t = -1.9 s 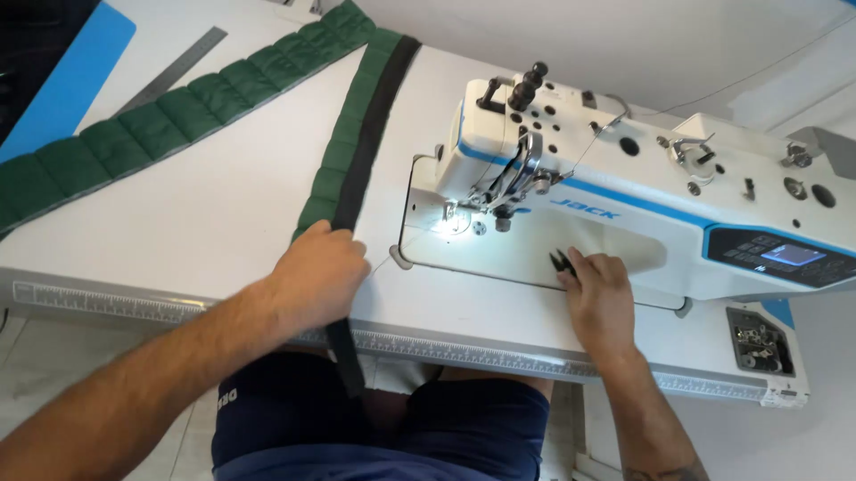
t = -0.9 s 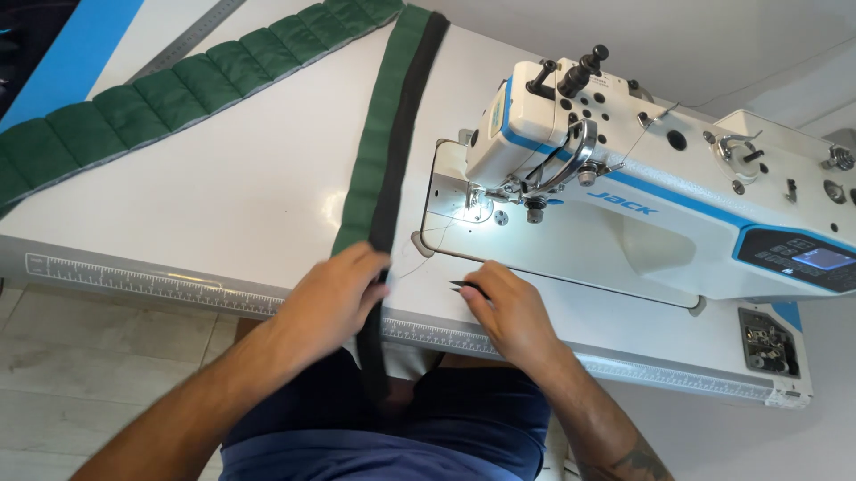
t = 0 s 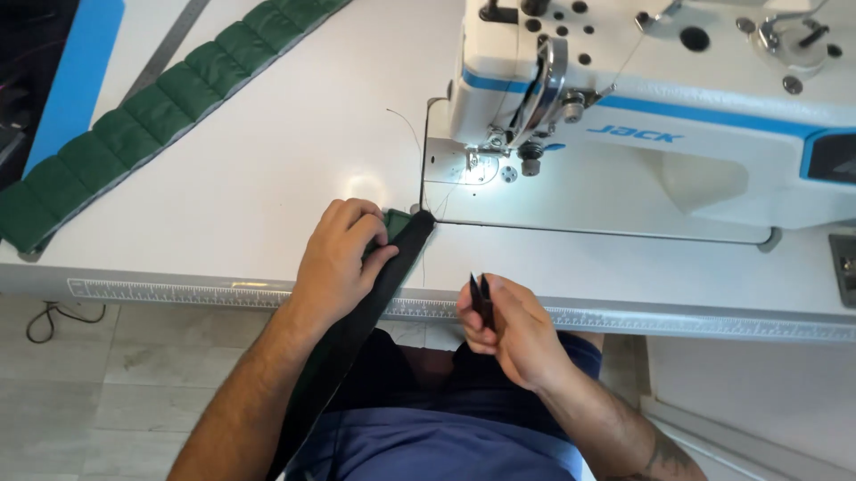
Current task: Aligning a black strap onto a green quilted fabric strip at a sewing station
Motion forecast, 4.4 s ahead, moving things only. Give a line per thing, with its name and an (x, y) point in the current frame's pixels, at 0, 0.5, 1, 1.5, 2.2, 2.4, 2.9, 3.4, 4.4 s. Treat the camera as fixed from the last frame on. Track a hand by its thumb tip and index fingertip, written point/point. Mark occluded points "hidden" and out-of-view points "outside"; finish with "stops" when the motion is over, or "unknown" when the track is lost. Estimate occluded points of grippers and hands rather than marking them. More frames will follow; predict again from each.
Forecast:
green quilted strip with black strap: (345, 334) (354, 317) (354, 315) (345, 301) (283, 288) (244, 351) (162, 400) (339, 379) (395, 323)
green quilted fabric strip: (158, 118) (158, 118) (158, 118) (158, 118) (158, 118) (158, 118) (158, 118) (158, 118) (297, 164)
black thread snips: (481, 301) (455, 242) (455, 258) (548, 206) (564, 214) stops
left hand: (395, 246)/(383, 240) (386, 246)/(377, 230) (387, 250)/(374, 234) (378, 216)/(363, 203) (286, 350)/(264, 311) (245, 437)/(237, 390) outside (282, 322)/(295, 331) (300, 133)/(272, 89)
right hand: (491, 280)/(459, 304) (438, 242)/(450, 237) (454, 236)/(438, 269) (532, 206)/(553, 204) (303, 307)/(316, 294) (259, 330)/(249, 340) (427, 376)/(416, 383) (346, 345)/(341, 346) (424, 302)/(414, 299)

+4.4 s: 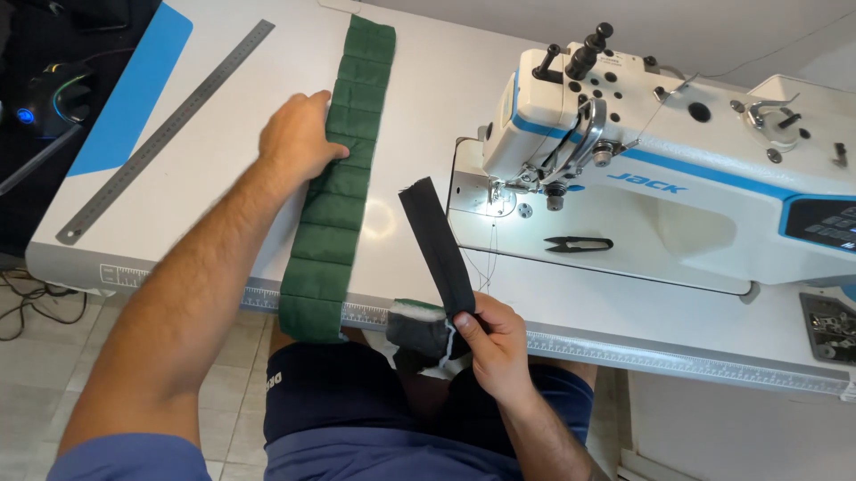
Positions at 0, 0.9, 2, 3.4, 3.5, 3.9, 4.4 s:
green quilted strip with black strap: (428, 331) (460, 398) (441, 381) (419, 374) (433, 377) (425, 383) (399, 382)
green quilted fabric strip: (341, 180) (464, 286) (453, 303) (431, 309) (423, 314) (420, 319) (402, 326)
left hand: (347, 154)/(327, 113) (457, 449)/(444, 373) (440, 337)/(407, 289) (423, 326)/(408, 330) (432, 351)/(396, 319) (408, 344)/(398, 353) (441, 371)/(409, 277)
right hand: (457, 313)/(447, 311) (489, 323)/(472, 322) (468, 323)/(453, 325) (449, 312)/(445, 312) (453, 308)/(446, 317) (441, 319)/(437, 331) (428, 331)/(431, 334)

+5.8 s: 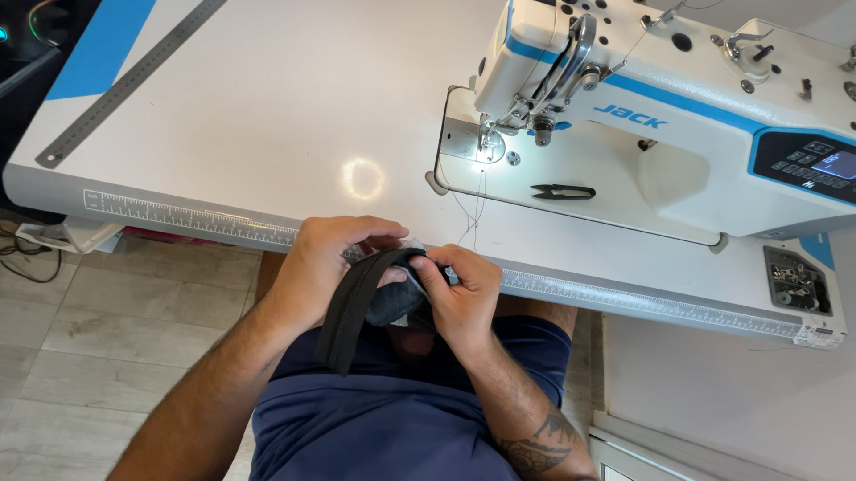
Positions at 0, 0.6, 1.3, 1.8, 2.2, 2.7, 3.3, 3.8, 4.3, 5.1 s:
green quilted strip with black strap: (381, 297) (385, 287) (428, 232) (430, 216) (429, 215) (423, 215) (441, 222) (441, 212) (443, 221) (448, 213)
green quilted fabric strip: (408, 246) (415, 245) hidden hidden hidden (451, 179) hidden hidden hidden hidden
left hand: (405, 271)/(406, 237) (419, 258)/(409, 223) (456, 186)/(456, 165) (458, 184)/(455, 174) (457, 183)/(456, 173) (440, 182)/(437, 161) (463, 173)/(461, 156) (433, 136)/(429, 132) (447, 188)/(457, 165) (468, 163)/(473, 151)
right hand: (413, 255)/(419, 261) (414, 260)/(425, 261) (542, 196)/(552, 178) (484, 201)/(483, 162) (507, 191)/(502, 164) (461, 259)/(458, 220) (473, 219)/(464, 192) (472, 228)/(458, 196) (471, 230)/(459, 200) (480, 207)/(474, 180)

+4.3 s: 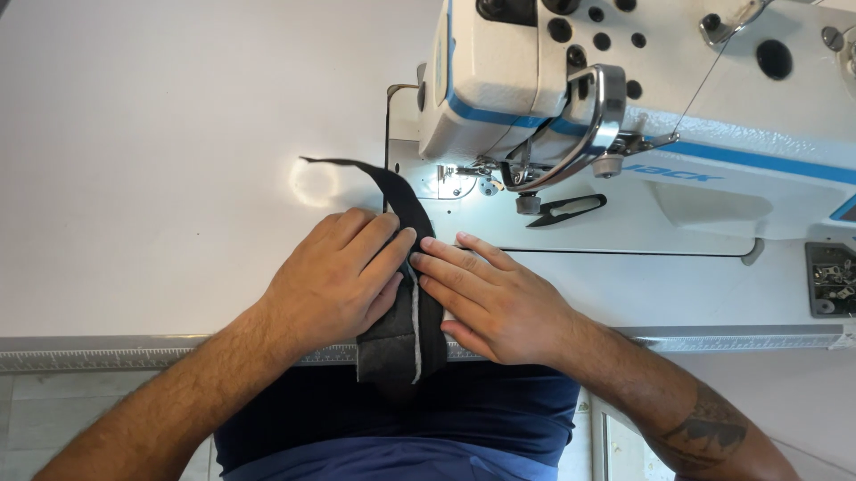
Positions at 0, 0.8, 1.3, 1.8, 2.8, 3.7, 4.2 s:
green quilted strip with black strap: (399, 321) (404, 306) (406, 299) (406, 293) (407, 299) (406, 281) (404, 279)
left hand: (399, 268)/(409, 234) (425, 228)/(429, 207) (421, 230)/(424, 210) (399, 199)/(397, 176) (391, 210)/(406, 198) (413, 170)/(420, 173) (405, 170)/(408, 177)
right hand: (439, 326)/(418, 281) (448, 289)/(435, 249) (451, 285)/(437, 247) (449, 286)/(436, 249) (449, 285)/(428, 250) (455, 264)/(438, 225) (452, 262)/(434, 223)

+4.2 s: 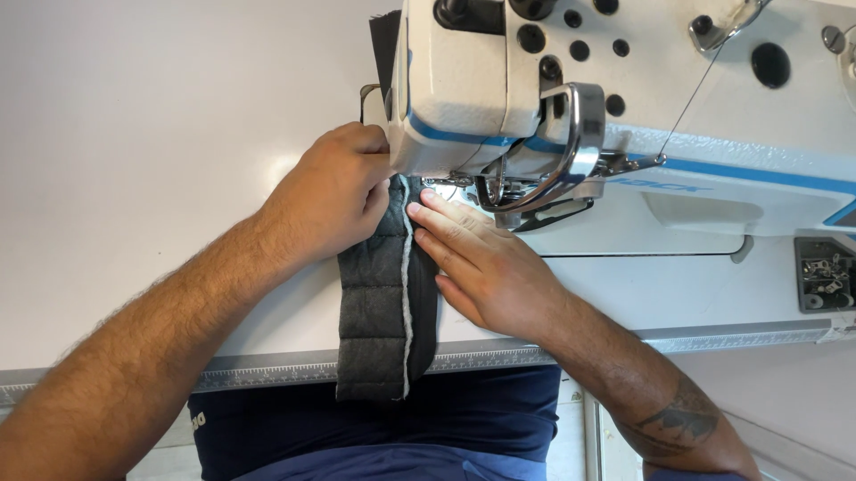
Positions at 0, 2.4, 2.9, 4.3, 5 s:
green quilted strip with black strap: (383, 294) (382, 319) (384, 320) (382, 317) (377, 327)
left hand: (381, 177)/(385, 184) (395, 245)/(411, 224) (397, 248)/(413, 228) (395, 235)/(407, 217) (388, 236)/(399, 227)
right hand: (432, 275)/(412, 235) outside (456, 271)/(470, 232) (438, 280)/(423, 268) (423, 350)/(420, 346)

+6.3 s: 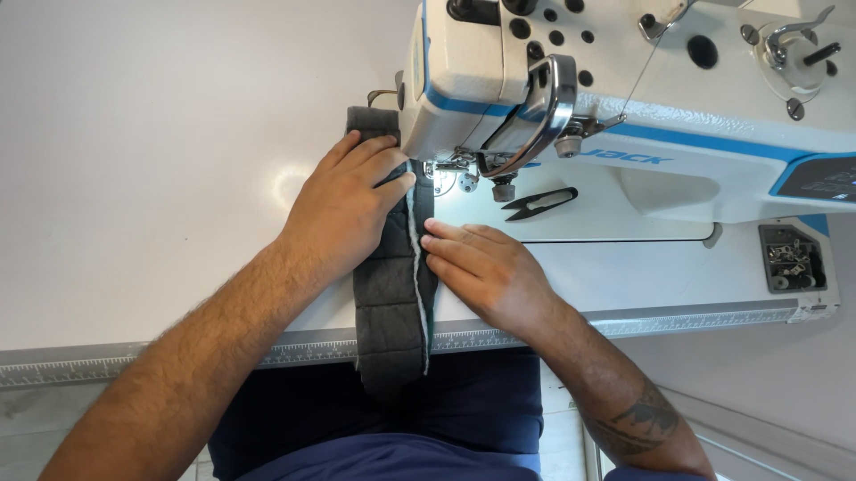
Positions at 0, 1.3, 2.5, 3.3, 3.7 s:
green quilted fabric strip: (432, 314) (436, 330) (436, 274) (441, 315) hidden
left hand: (394, 186)/(407, 182) (411, 260)/(415, 262) (400, 224)/(415, 217) (426, 357)/(426, 354) (403, 328)/(424, 338)
right hand: (434, 266)/(426, 258) (442, 284)/(430, 267) (450, 253)/(441, 236) (447, 327)/(447, 316) (415, 294)/(419, 266)

